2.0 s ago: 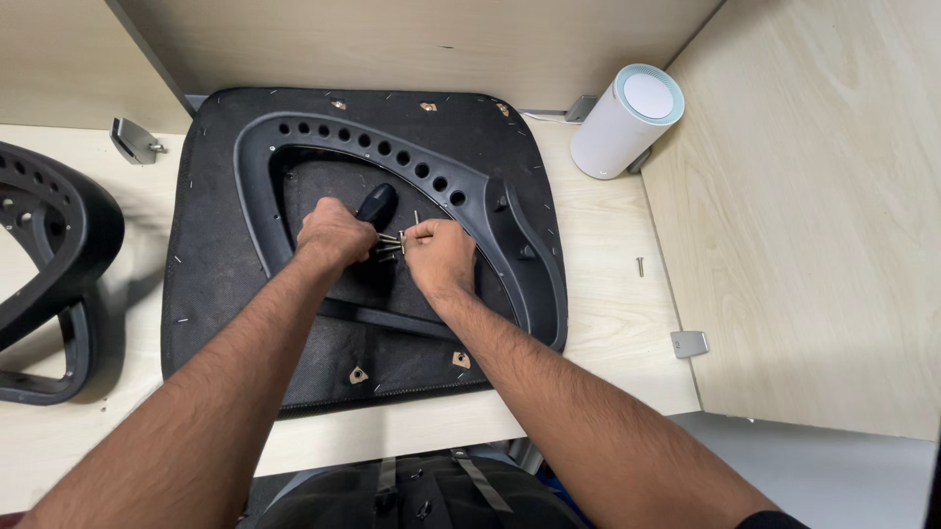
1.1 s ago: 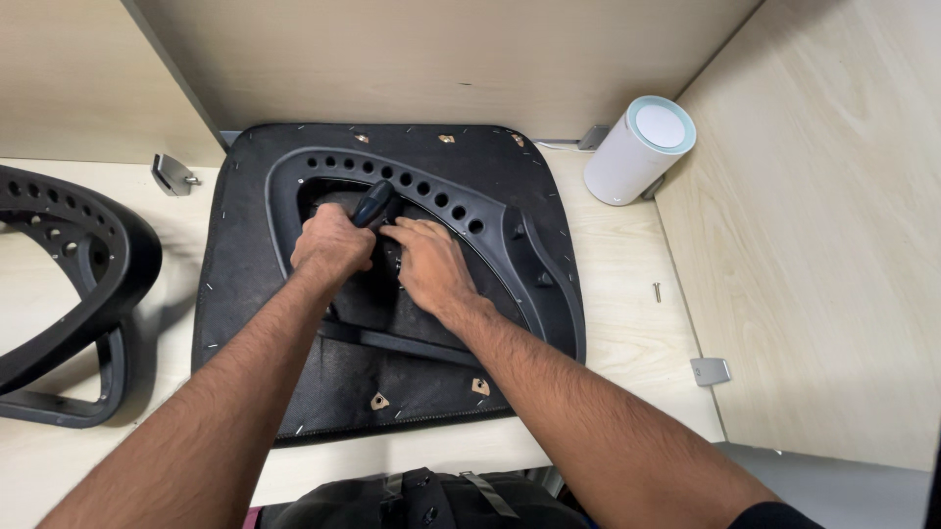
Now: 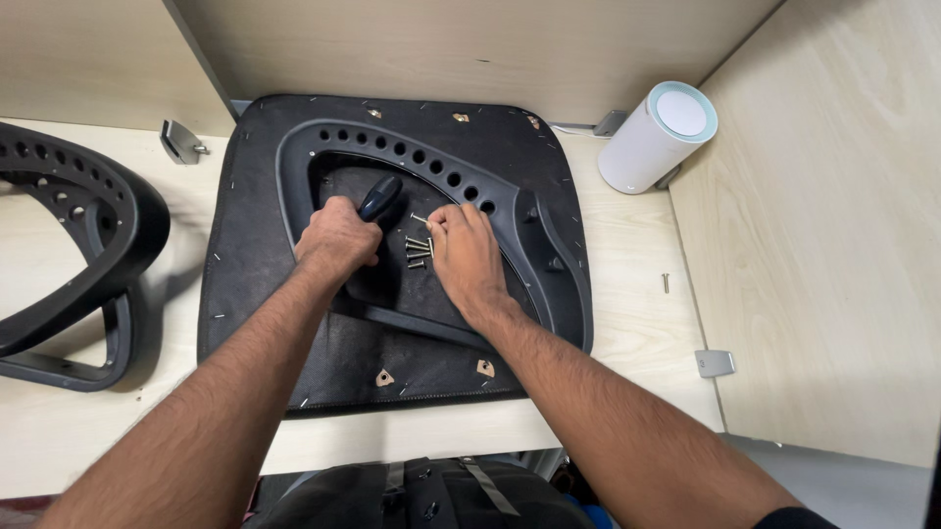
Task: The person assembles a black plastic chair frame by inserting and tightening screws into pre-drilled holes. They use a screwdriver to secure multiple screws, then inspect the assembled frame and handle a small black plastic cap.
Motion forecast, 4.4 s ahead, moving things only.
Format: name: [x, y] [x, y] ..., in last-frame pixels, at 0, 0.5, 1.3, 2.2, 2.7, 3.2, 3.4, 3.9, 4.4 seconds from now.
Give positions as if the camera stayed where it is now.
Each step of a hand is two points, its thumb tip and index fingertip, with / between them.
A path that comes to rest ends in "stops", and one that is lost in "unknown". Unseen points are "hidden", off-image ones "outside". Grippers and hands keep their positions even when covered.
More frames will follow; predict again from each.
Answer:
dark-handled screwdriver: [373, 204] [386, 218] [397, 225] [399, 213] [407, 199] [396, 193] [399, 193] [400, 194] [396, 182]
long metal screw: [421, 219] [450, 226] [450, 226] [450, 226] [454, 223] [457, 221] [455, 223] [441, 235] [444, 234]
left hand: [370, 234]/[365, 232] [378, 248]/[369, 248] [387, 256]/[381, 237] [395, 242]/[385, 226] [399, 231]/[393, 211] [390, 228]/[385, 206] [393, 226]/[387, 208] [394, 230]/[388, 211] [399, 215]/[388, 194]
right hand: [432, 225]/[433, 228] [429, 270]/[438, 273] [449, 250]/[444, 239] [425, 277]/[429, 226] [423, 252]/[426, 222] [459, 223]/[459, 213] [453, 232]/[459, 227] [444, 239]/[444, 234] [457, 224]/[454, 211]

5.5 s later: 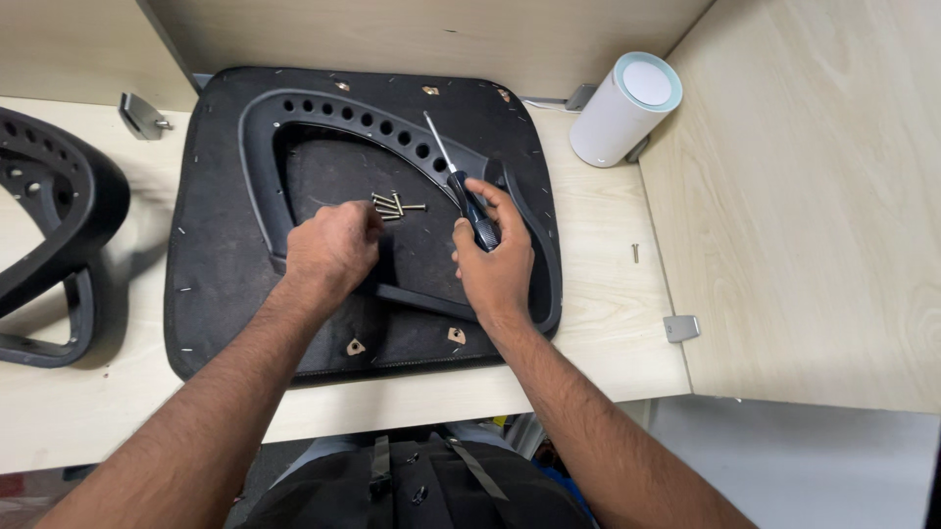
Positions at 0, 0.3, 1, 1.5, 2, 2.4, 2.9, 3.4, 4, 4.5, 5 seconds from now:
dark-handled screwdriver: [465, 194] [498, 211] [538, 234] [540, 234] [520, 236] [508, 232] [513, 235] [510, 236] [509, 238] [513, 231] [499, 236]
left hand: [372, 239]/[374, 233] [431, 244]/[428, 242] [466, 245]/[466, 248] [466, 241]/[464, 248] [468, 250]/[466, 252] [465, 251]/[463, 256] [463, 253]/[460, 257] [466, 253]/[463, 261] [469, 252]/[465, 260] [495, 245]/[494, 239] [499, 238]/[498, 229]
right hand: [459, 225]/[468, 188] [498, 220]/[499, 206] [535, 240]/[539, 244] [534, 244]/[537, 245] [517, 234]/[544, 232] [540, 227]/[543, 228] [528, 234]/[539, 220] [533, 240]/[541, 250] [535, 233]/[542, 246] [512, 233]/[534, 213] [509, 221]/[513, 214]

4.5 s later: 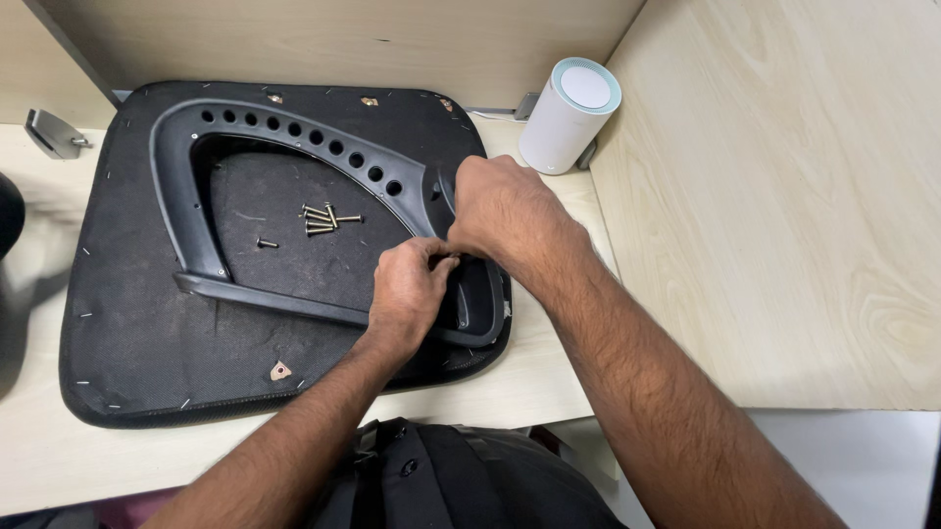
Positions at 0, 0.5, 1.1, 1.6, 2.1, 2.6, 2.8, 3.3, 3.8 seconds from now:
dark-handled screwdriver: [463, 247] [447, 252] [445, 244] [454, 236] [461, 237] [465, 234] [465, 235] [464, 230] [461, 225]
right hand: [462, 250]/[483, 229] [455, 237]/[460, 230] [446, 233]/[454, 231] [451, 230]/[455, 224] [474, 209]/[503, 229] [453, 238]/[457, 192] [486, 207]/[515, 220] [475, 236]/[461, 208] [458, 226]/[482, 190]

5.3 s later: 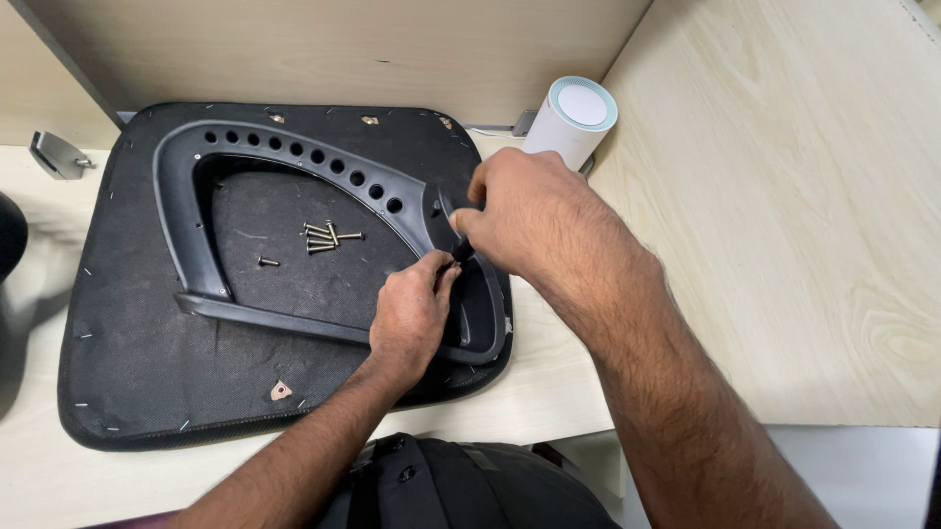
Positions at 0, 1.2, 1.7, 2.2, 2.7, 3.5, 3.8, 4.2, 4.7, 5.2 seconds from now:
dark-handled screwdriver: [465, 247] [463, 259] [466, 256] [464, 259] [463, 259] [469, 261] [483, 245] [506, 226] stops
left hand: [457, 271]/[452, 265] [459, 276]/[451, 272] [457, 280]/[449, 271] [460, 278]/[453, 272] [461, 277]/[454, 271] [450, 283]/[449, 271] [438, 286]/[424, 271] [443, 280]/[434, 283] [446, 285]/[443, 280] [443, 289]/[441, 279]
right hand: [468, 225]/[489, 210] [479, 253]/[476, 238] [462, 260]/[492, 249] [479, 239]/[506, 263] [474, 258]/[483, 253] [497, 260]/[481, 246] [512, 251]/[498, 233] [531, 223]/[535, 220] stops

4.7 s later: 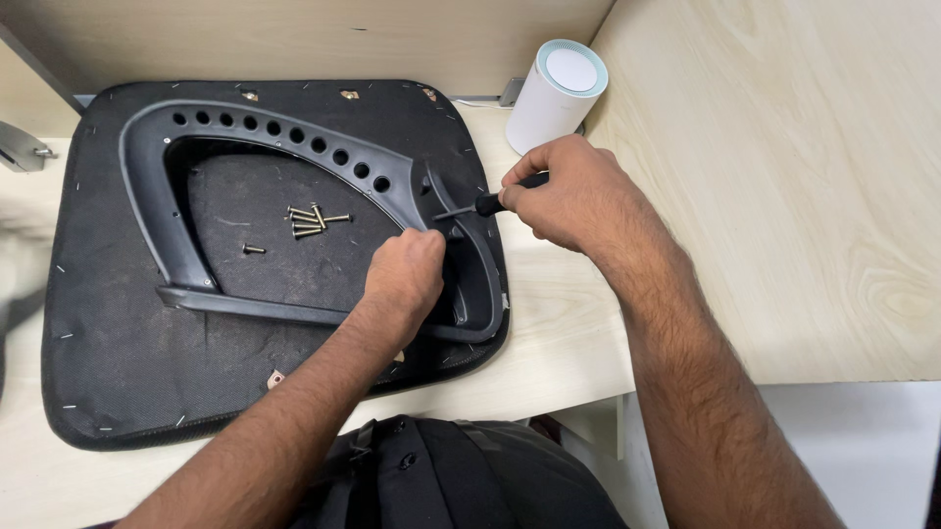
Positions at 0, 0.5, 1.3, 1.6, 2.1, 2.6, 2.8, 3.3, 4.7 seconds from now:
dark-handled screwdriver: [490, 204] [488, 200] [487, 227] [488, 223] [486, 226] [484, 233] [479, 235] [476, 234] [462, 246]
left hand: [429, 266]/[426, 262] [426, 271]/[424, 260] [415, 226]/[426, 244] [432, 228]/[442, 235] [421, 252]/[438, 261] stops
right hand: [514, 201]/[519, 196] [514, 195]/[517, 193] [509, 217]/[521, 223] [518, 206]/[528, 218] [510, 207]/[526, 221] [499, 214]/[521, 228] [492, 218]/[515, 230] [491, 217]/[512, 226] [472, 229]/[500, 231]

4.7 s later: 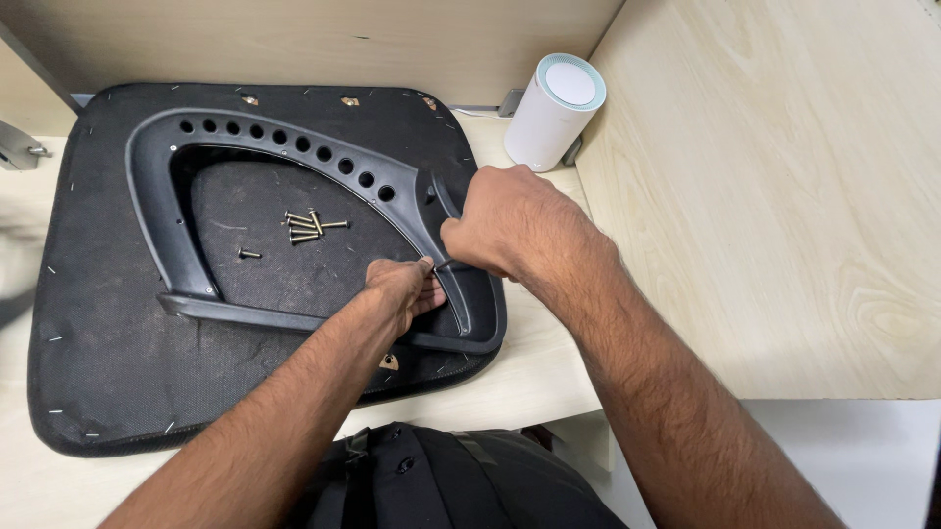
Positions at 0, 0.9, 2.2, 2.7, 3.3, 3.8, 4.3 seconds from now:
dark-handled screwdriver: [463, 254] [469, 259] [475, 260] [479, 252] [450, 247] [417, 224] [414, 174]
left hand: [427, 261]/[436, 274] [425, 260]/[432, 273] [425, 261]/[433, 274] [431, 282]/[427, 285] [394, 245]/[406, 256] [328, 237]/[305, 236] [347, 195]/[344, 191]
right hand: [474, 238]/[501, 241] [486, 271]/[492, 257] [488, 277]/[513, 271] [515, 257]/[524, 256] [472, 252]/[485, 243] [432, 229]/[453, 234] [424, 173]/[428, 170]

